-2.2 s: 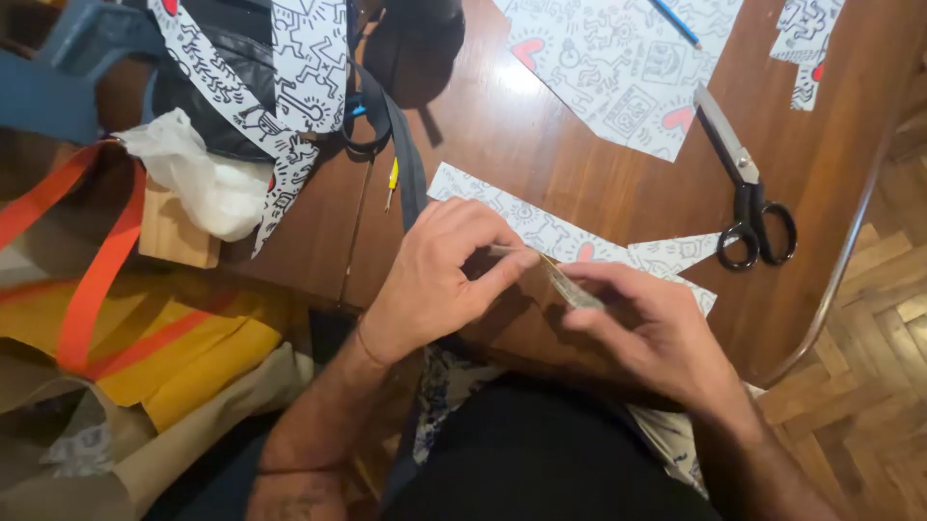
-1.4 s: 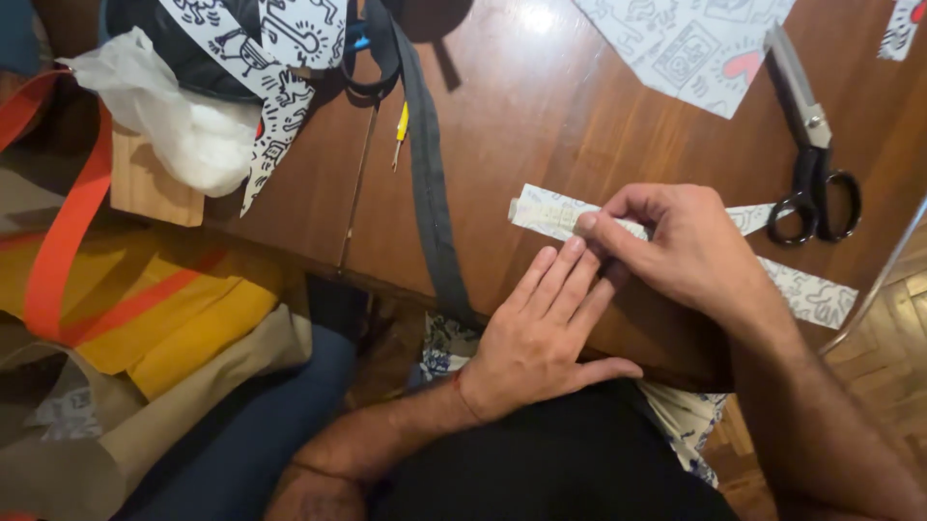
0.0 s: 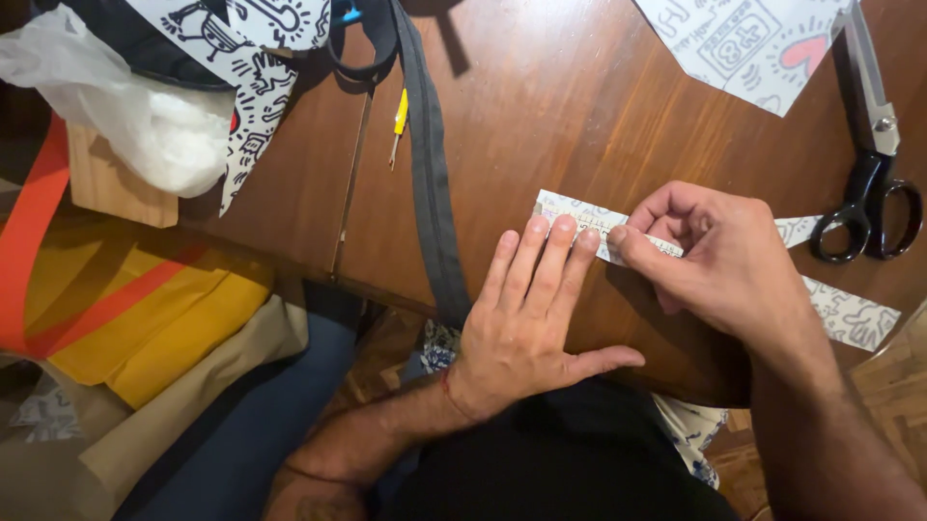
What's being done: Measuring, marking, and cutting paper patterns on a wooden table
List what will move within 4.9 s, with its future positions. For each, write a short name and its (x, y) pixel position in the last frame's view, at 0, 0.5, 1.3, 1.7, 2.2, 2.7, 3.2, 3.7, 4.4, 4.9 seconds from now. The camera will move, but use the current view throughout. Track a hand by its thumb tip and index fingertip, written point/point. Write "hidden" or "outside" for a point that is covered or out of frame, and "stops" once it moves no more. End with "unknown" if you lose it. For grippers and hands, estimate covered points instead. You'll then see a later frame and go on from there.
white measuring tape: (597, 230) (650, 251) (678, 273) (714, 295) (700, 294) (593, 225) stops
blue pencil: hidden hidden hidden hidden hidden (759, 229) (767, 214) (761, 211) stops
left hand: (649, 361)/(589, 238) (657, 381)/(613, 243) (676, 389)/(634, 254) (680, 397)/(639, 258) (676, 405)/(635, 258) (681, 388)/(632, 240) (682, 378)/(634, 238) stops
right hand: (612, 236)/(627, 251) (682, 266)/(700, 265) (759, 320)/(777, 312) outside unknown

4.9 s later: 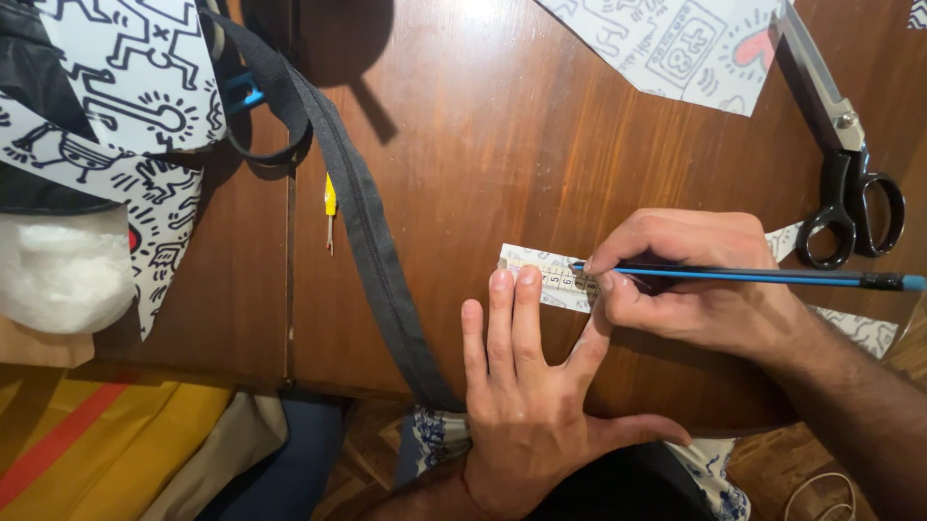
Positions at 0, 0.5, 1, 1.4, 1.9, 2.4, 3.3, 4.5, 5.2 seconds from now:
white measuring tape: (561, 278) (561, 278) (560, 278) (560, 279) (563, 279) (564, 280) (567, 280) (694, 320) (710, 320)
blue pencil: (747, 275) (748, 273) (746, 280) (745, 280) (747, 276) (746, 281) (754, 296) (839, 254) (857, 413)
left hand: (695, 440)/(609, 287) (692, 439)/(609, 288) (695, 440)/(611, 287) (695, 439)/(610, 287) (695, 438)/(612, 288) (696, 438)/(610, 288) (695, 435)/(611, 290) (705, 459)/(630, 302) (700, 459)/(629, 308)
right hand: (603, 271)/(597, 277) (600, 271)/(598, 275) (597, 274)/(598, 280) (596, 273)/(595, 276) (597, 273)/(598, 278) (596, 275)/(600, 282) (598, 279)/(603, 288) (824, 289)/(784, 316) (830, 380)/(805, 347)

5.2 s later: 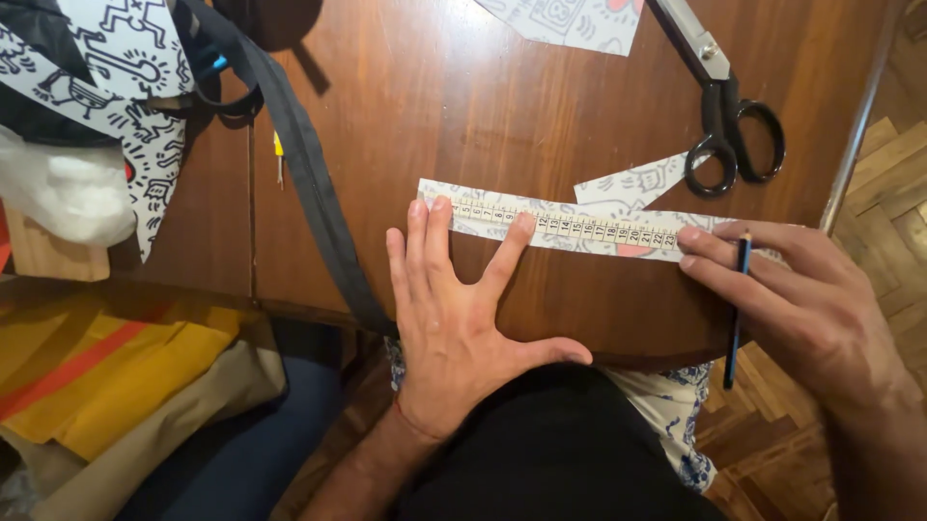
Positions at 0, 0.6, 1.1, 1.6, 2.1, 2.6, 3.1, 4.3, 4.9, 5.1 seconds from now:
white measuring tape: (601, 229) (595, 229) (600, 232) (600, 230) (543, 224) (536, 220) stops
blue pencil: (736, 310) (761, 319) (767, 329) (809, 256) (691, 191) (670, 182) (657, 186) stops
left hand: (596, 359)/(523, 216) (592, 364)/(475, 211) (593, 373)/(523, 216) (600, 379)/(534, 215) (606, 372)/(481, 202) (611, 364)/(482, 204) (598, 356)/(471, 206) (605, 353)/(472, 205) stops
right hand: (715, 283)/(690, 251) (754, 287)/(727, 264) (750, 291)/(738, 277) (790, 224)/(766, 285) (582, 204)/(573, 202) (578, 203)/(567, 204) (588, 207)/(583, 203) (573, 205)/(567, 206) stops

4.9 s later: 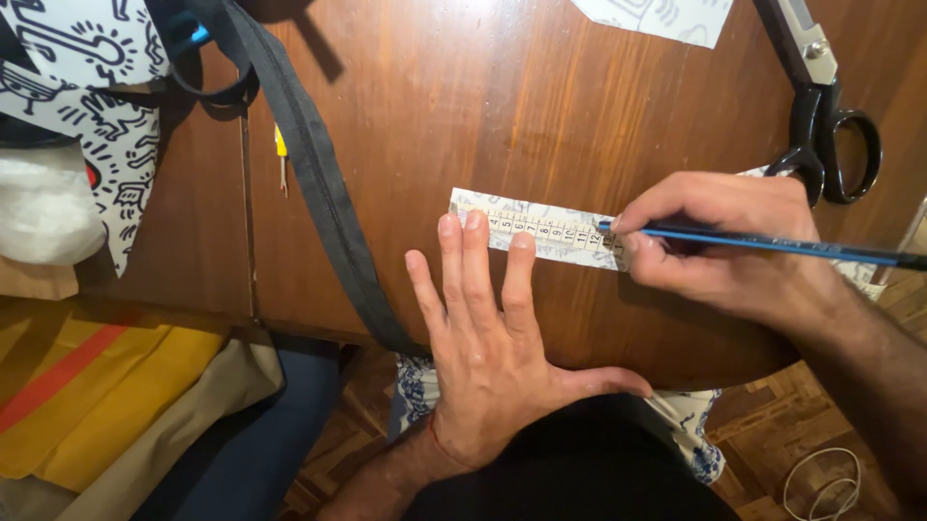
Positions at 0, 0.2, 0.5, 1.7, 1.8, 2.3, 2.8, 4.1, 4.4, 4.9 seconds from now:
white measuring tape: (569, 233) (568, 233) (570, 233) (653, 286) (654, 296) outside (549, 333) (504, 447) stops
blue pencil: (768, 243) (768, 242) (771, 242) (832, 309) (799, 340) outside (738, 219) (504, 175) stops
black-handled scissors: (818, 78) (818, 78) (818, 78) (818, 78) (818, 78) (818, 78) (818, 78) outside (809, 412) (571, 448)
long patterned strip with pink heart: (584, 239) (584, 239) (584, 239) (584, 239) (584, 239) (584, 239) (584, 239) (640, 252) (647, 266) (666, 291)
left hand: (660, 395)/(517, 234) (660, 393)/(517, 234) (659, 395)/(518, 233) (539, 256)/(540, 224) (538, 255)/(541, 234) (500, 470)/(513, 470) (350, 375)/(343, 374) (494, 276)/(496, 265) (504, 303)/(515, 276) (518, 348)/(495, 317)
right hand: (625, 228)/(621, 226) (623, 229)/(617, 228) (627, 227)/(624, 225) (707, 245)/(711, 238) (672, 286)/(681, 275) (742, 470)/(740, 470) (682, 184)/(788, 225) (915, 267)/outside (710, 471)/(726, 456) (577, 520)/(554, 503)

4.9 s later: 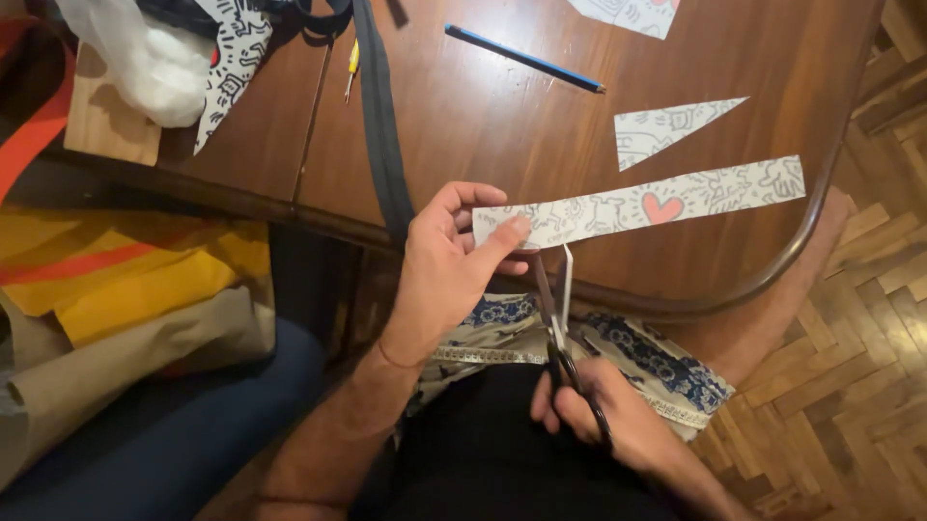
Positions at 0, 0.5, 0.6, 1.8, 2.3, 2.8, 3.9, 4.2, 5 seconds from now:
black-handled scissors: (558, 340) (550, 312) (549, 309) (554, 308) (550, 307) (624, 316) (589, 330) stops
long patterned strip with pink heart: (640, 205) (637, 210) (637, 209) (634, 205) (634, 200) (659, 195) (663, 223) (657, 237) (661, 237)
small patterned rectangle: hidden hidden hidden hidden hidden (479, 199) (483, 176) stops
left hand: (520, 225)/(503, 207) (520, 232)/(495, 218) (520, 232)/(495, 218) (520, 232)/(493, 218) (518, 230)/(494, 220) (493, 192)/(469, 168) (556, 227)/(534, 184) (552, 244)/(531, 205) (555, 248)/(529, 213)
right hand: (560, 389)/(538, 421) (526, 359)/(540, 385) (525, 356)/(543, 384) (529, 354)/(553, 390) (523, 354)/(554, 391) (641, 382)/(607, 416) (587, 372)/(570, 416) (564, 365)/(568, 406) (559, 366)/(576, 409)

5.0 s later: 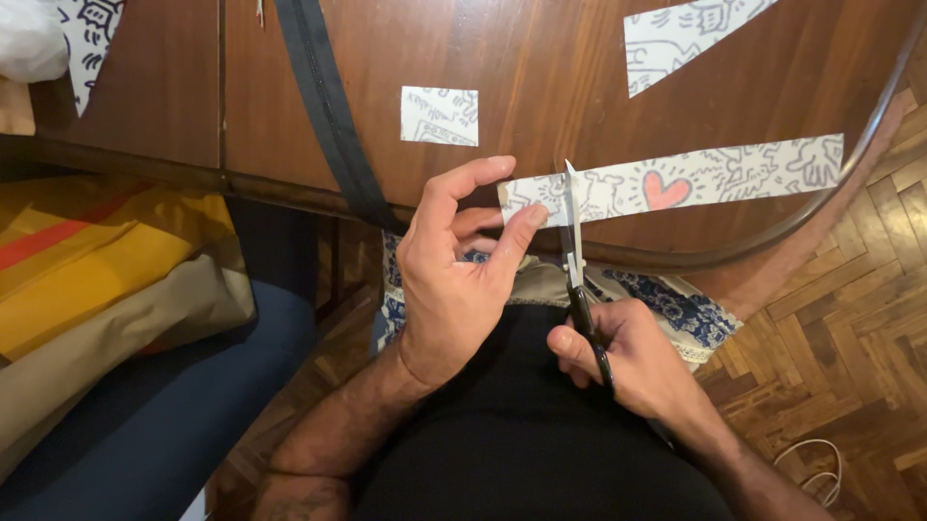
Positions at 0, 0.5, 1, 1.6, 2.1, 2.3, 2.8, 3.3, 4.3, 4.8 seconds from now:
black-handled scissors: (577, 281) (577, 282) (579, 275) (657, 155) (640, 133) stops
small patterned rectangle: (439, 116) (439, 116) (439, 116) (439, 116) (500, 11) outside outside outside outside outside
small patterned rectangle: hidden hidden (516, 198) (437, 108) (505, 4) outside outside outside outside outside
left hand: (539, 210)/(504, 167) (535, 213)/(503, 174) (521, 208)/(483, 166) (468, 134)/(451, 51) (549, 26)/outside outside outside outside outside outside
right hand: (549, 332)/(569, 370) (546, 331)/(583, 379) (555, 344)/(592, 373) (726, 185)/(718, 152) (714, 155)/(719, 124) (829, 11)/outside outside outside outside outside

